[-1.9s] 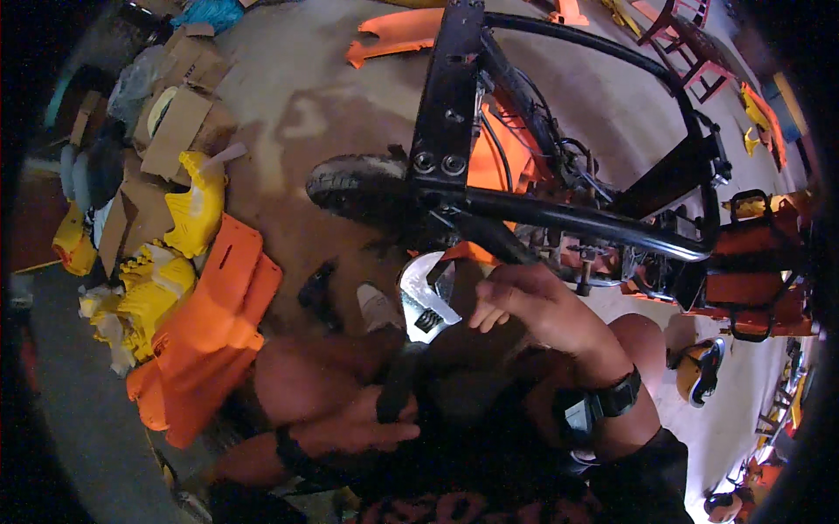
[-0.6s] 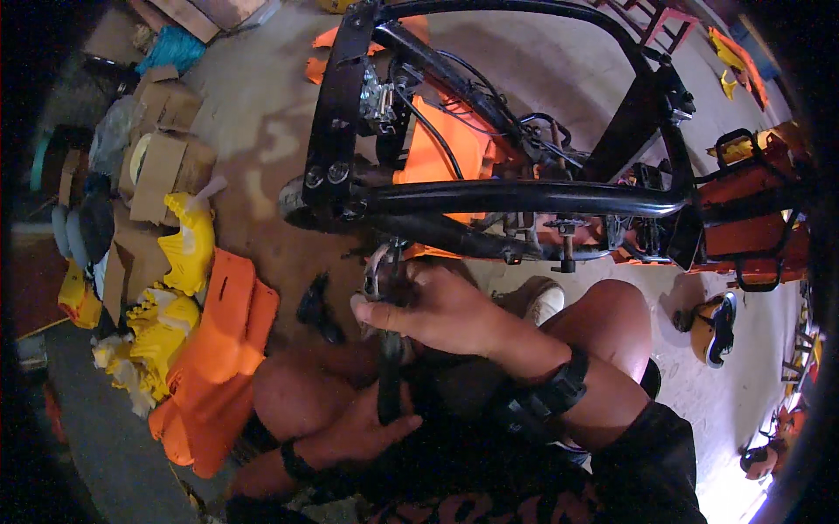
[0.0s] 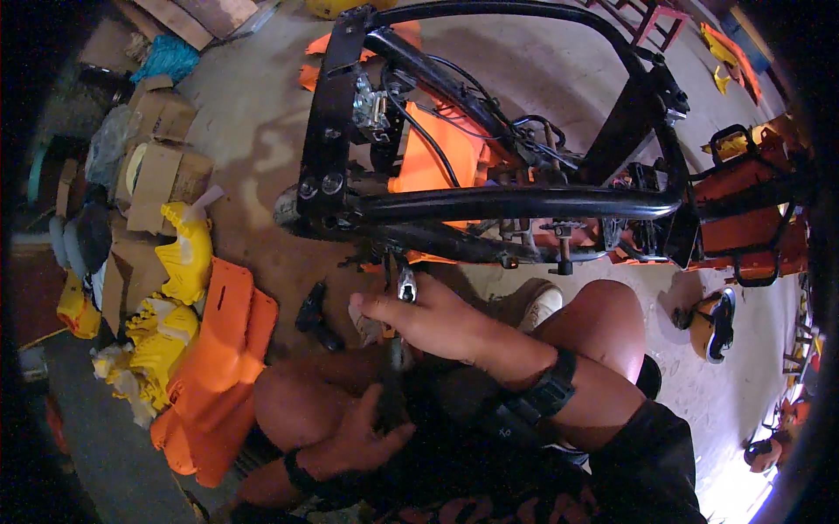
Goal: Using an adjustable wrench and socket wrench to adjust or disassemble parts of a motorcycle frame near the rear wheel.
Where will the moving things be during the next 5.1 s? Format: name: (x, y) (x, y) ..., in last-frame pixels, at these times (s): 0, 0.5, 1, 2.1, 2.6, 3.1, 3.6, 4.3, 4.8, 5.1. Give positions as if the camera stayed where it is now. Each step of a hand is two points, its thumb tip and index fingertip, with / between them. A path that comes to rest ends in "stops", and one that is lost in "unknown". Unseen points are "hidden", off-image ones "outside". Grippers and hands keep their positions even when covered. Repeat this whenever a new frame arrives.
adjustable wrench with black handle: (396, 354) (397, 357) (412, 360) (414, 369) (405, 357) (270, 353) (223, 312) (223, 332) (191, 368) (154, 348)
left hand: (412, 426)/(398, 398) (412, 433)/(402, 403) (426, 445)/(423, 407) (417, 443)/(423, 406) (400, 425)/(401, 392) (233, 312)/(243, 337) (218, 273)/(231, 296) (189, 301)/(204, 319) (182, 385)/(204, 358) (201, 381)/(185, 313)
right hand: (355, 302)/(366, 311) (351, 298)/(360, 301) (367, 314)/(375, 308) (385, 348)/(396, 298) (377, 296)/(391, 279) (367, 397)/(370, 375) (329, 478)/(325, 452) (361, 372)/(378, 332) (346, 314)/(293, 300) (336, 421)/(310, 358)

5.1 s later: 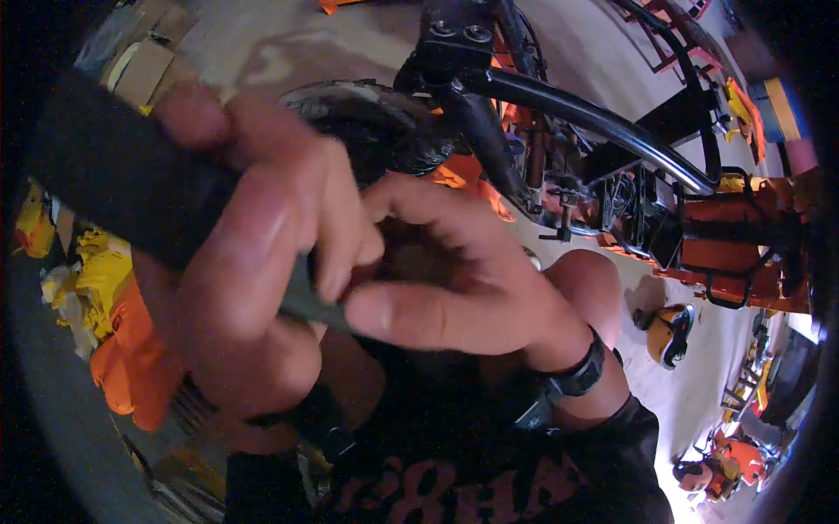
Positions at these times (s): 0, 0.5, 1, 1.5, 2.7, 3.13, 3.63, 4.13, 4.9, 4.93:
adjustable wrench with black handle: (125, 177) (512, 66) (760, 255) (719, 241) (759, 216) (531, 233) (408, 280) (437, 287) stops
left hand: (218, 218)/(231, 93) (541, 308)/(491, 107) (578, 437)/(558, 366) (590, 434)/(571, 395) (565, 398)/(555, 315) (404, 356)/(461, 165) (337, 172)/(412, 205) (450, 239)/(443, 220) (452, 228)/(446, 224) (450, 227)/(443, 224)
right hand: (372, 340)/(340, 251) (429, 251)/(440, 196) (730, 193)/(701, 206) (762, 219)/(743, 257) (674, 322)/(652, 306) (488, 355)/(504, 337) (445, 394)/(442, 371) (424, 359)/(415, 364) (412, 363)/(394, 352) (412, 362)/(392, 351)

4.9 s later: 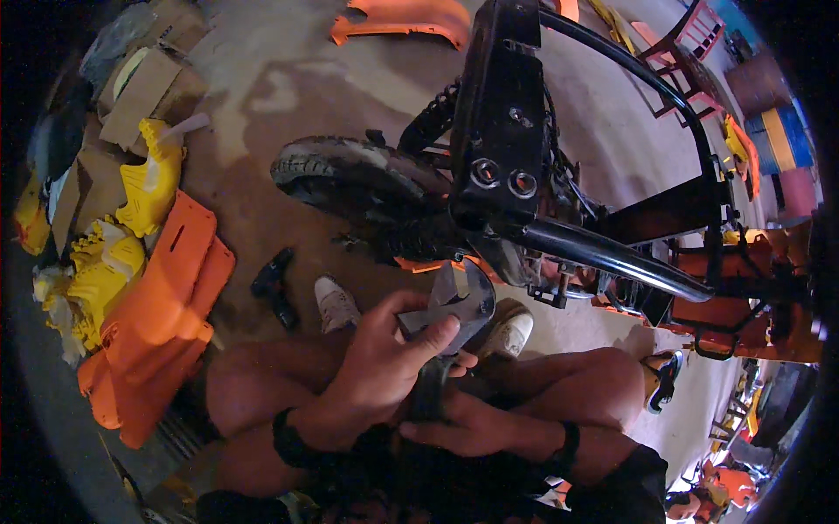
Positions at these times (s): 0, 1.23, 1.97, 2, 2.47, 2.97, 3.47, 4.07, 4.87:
adjustable wrench with black handle: (434, 369) (395, 363) (396, 366) (395, 367) (399, 360) (397, 359) (398, 354) stops
left hand: (452, 320)/(444, 309) (407, 331)/(402, 296) (415, 336)/(402, 290) (415, 334)/(401, 289) (416, 333)/(400, 277) (417, 326)/(400, 274) (421, 327)/(403, 268) (426, 326)/(414, 271) (423, 322)/(418, 288)
right hand: (408, 435)/(389, 420) (348, 423)/(330, 408) (358, 427)/(339, 410) (358, 428)/(339, 411) (360, 420)/(336, 405) (352, 422)/(327, 403) (349, 417)/(325, 401) (348, 405)/(331, 391) (348, 406)/(330, 392)

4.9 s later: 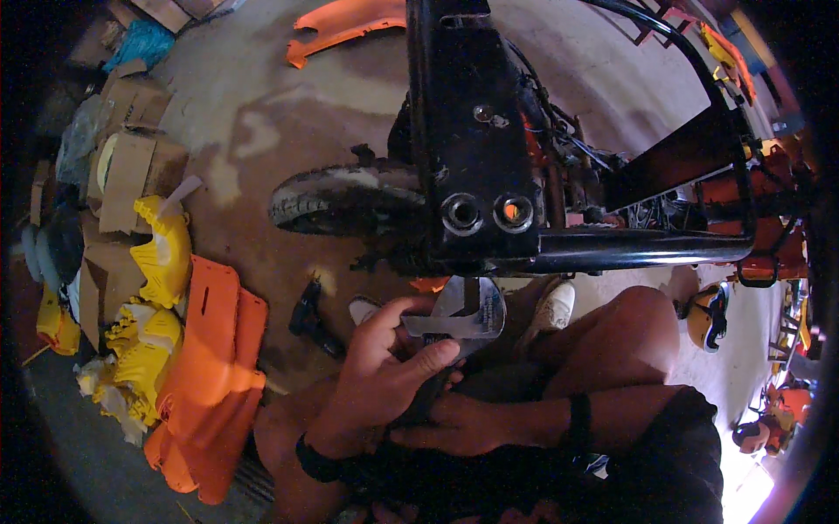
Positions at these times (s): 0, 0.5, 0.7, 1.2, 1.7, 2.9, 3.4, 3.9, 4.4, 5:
adjustable wrench with black handle: (437, 371) (436, 370) (436, 370) (440, 365) (446, 354) (447, 374) (447, 380) stops
right hand: (402, 435)/(383, 423) (398, 439)/(384, 417) (398, 439)/(382, 417) (403, 415)/(396, 392) (413, 378)/(404, 362) (407, 440)/(394, 420) (407, 444)/(393, 419) (411, 453)/(398, 423) stops

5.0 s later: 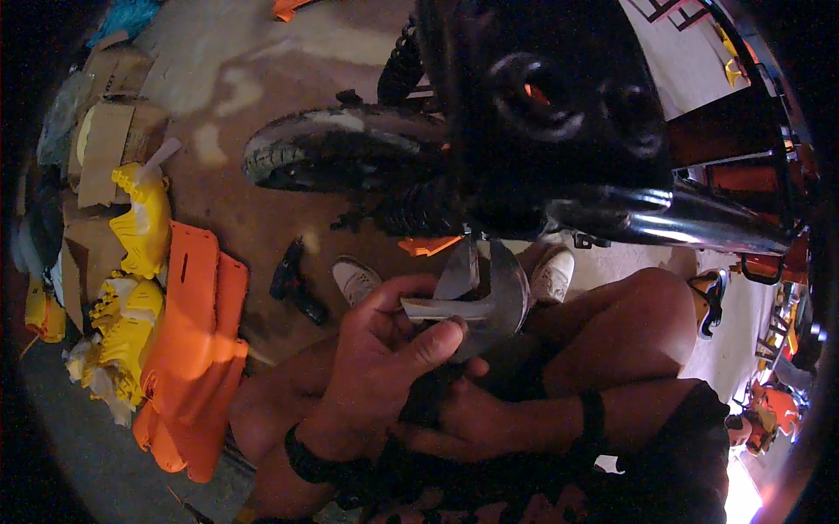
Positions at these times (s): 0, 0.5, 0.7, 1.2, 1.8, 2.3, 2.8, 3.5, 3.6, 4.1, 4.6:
adjustable wrench with black handle: (446, 365) (443, 366) (445, 368) (451, 372) (452, 369) (444, 372) (430, 378) (434, 421) (458, 420) (427, 435) (424, 347)
left hand: (458, 328)/(445, 286) (453, 329)/(439, 290) (456, 329)/(444, 292) (463, 330)/(447, 293) (460, 329)/(451, 296) (452, 332)/(438, 295) (445, 347)/(419, 291) (416, 420)/(418, 332) (467, 437)/(455, 329) (386, 428)/(395, 403) (416, 319)/(423, 322)
right hand: (403, 436)/(391, 408) (403, 439)/(388, 412) (407, 436)/(392, 408) (412, 440)/(391, 410) (414, 444)/(393, 414) (408, 446)/(389, 416) (401, 458)/(382, 426) (436, 477)/(419, 454) (453, 490)/(434, 466) (456, 468)/(429, 454) (442, 397)/(431, 344)

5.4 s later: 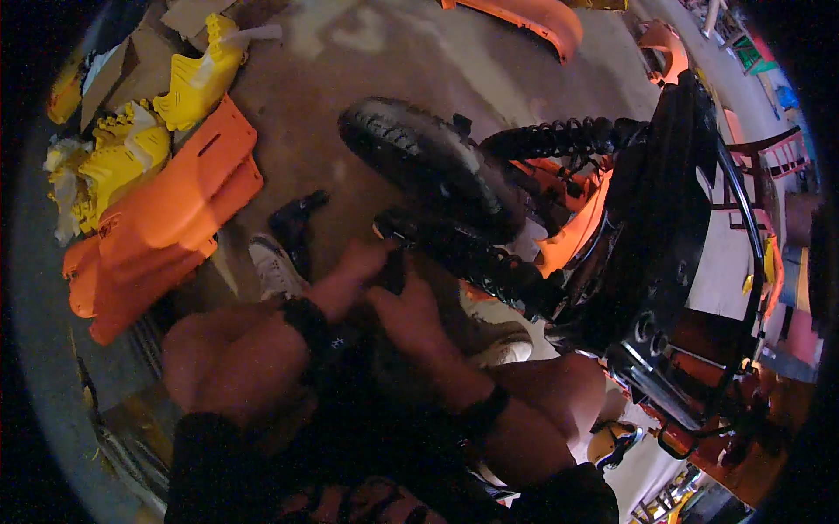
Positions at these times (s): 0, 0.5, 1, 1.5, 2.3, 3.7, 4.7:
adjustable wrench with black handle: (392, 275) (406, 266) (398, 263) hidden hidden hidden (390, 293)
left hand: (395, 242)/(389, 254) (416, 232)/(419, 240) (412, 226)/(415, 235) (404, 230)/(406, 239) (395, 224)/(393, 226) (404, 243)/(398, 217) (398, 244)/(408, 262)
right hand: (371, 289)/(391, 256) (397, 289)/(402, 260) (396, 286)/(403, 258) (412, 304)/(407, 273) (422, 302)/(420, 284) (397, 296)/(382, 295) (385, 327)/(373, 330)

